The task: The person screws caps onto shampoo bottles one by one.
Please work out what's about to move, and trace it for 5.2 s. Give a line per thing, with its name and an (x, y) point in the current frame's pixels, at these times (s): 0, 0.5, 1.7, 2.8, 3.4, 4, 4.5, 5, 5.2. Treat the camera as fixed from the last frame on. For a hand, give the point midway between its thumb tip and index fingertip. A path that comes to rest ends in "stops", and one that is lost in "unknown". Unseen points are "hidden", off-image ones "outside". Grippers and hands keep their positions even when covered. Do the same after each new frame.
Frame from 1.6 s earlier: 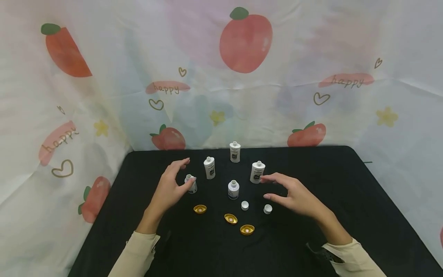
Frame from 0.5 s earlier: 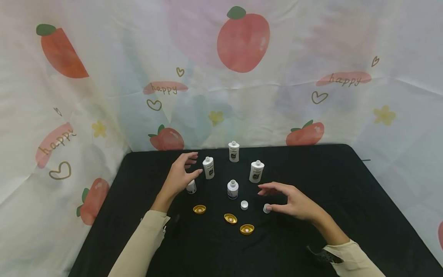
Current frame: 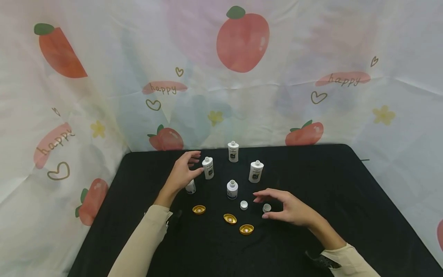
white oval shampoo bottle: (208, 168) (208, 168) (209, 169) (203, 163) (200, 163) (204, 166) (205, 169) (207, 171) (209, 173)
gold oval bottle cap: (246, 229) (246, 229) (246, 229) (247, 229) (247, 225) (249, 210) (250, 204) (250, 196) (251, 192)
right hand: (267, 205) (261, 217) (256, 225) (253, 229) (254, 225) (257, 211) (258, 205) (258, 195) (258, 191)

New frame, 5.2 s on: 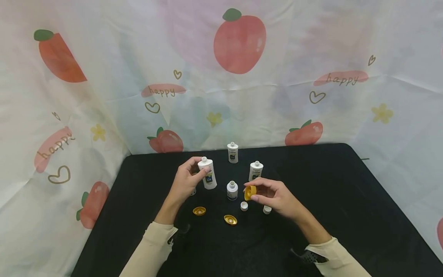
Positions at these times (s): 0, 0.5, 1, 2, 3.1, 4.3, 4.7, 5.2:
white oval shampoo bottle: (208, 174) (211, 178) (216, 181) (224, 184) stops
gold oval bottle cap: (250, 192) (251, 180) (248, 175) (239, 165) (229, 166) stops
left hand: (217, 165) (221, 168) (226, 172) (234, 175) stops
right hand: (258, 192) (259, 179) (255, 175) (246, 165) (237, 168) stops

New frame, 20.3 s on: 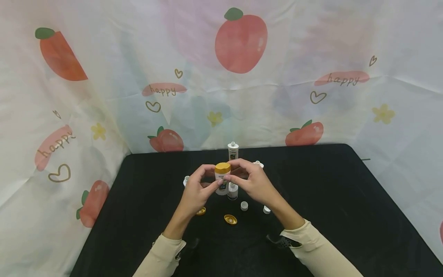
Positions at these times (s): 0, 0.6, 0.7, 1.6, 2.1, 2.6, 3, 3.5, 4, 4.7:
white oval shampoo bottle: (222, 181) (213, 190) (211, 192) (198, 214) (195, 216) (196, 213) (196, 210) stops
gold oval bottle cap: (222, 168) (212, 177) (210, 178) (195, 200) (192, 205) (193, 202) stops
left hand: (229, 175) (217, 181) (215, 182) (202, 203) (200, 207) (200, 205) (199, 201) (198, 201) (198, 202) (195, 198)
right hand: (233, 172) (223, 180) (221, 181) (206, 203) (203, 207) (204, 205) (204, 202) (202, 201) (205, 202) (217, 202)

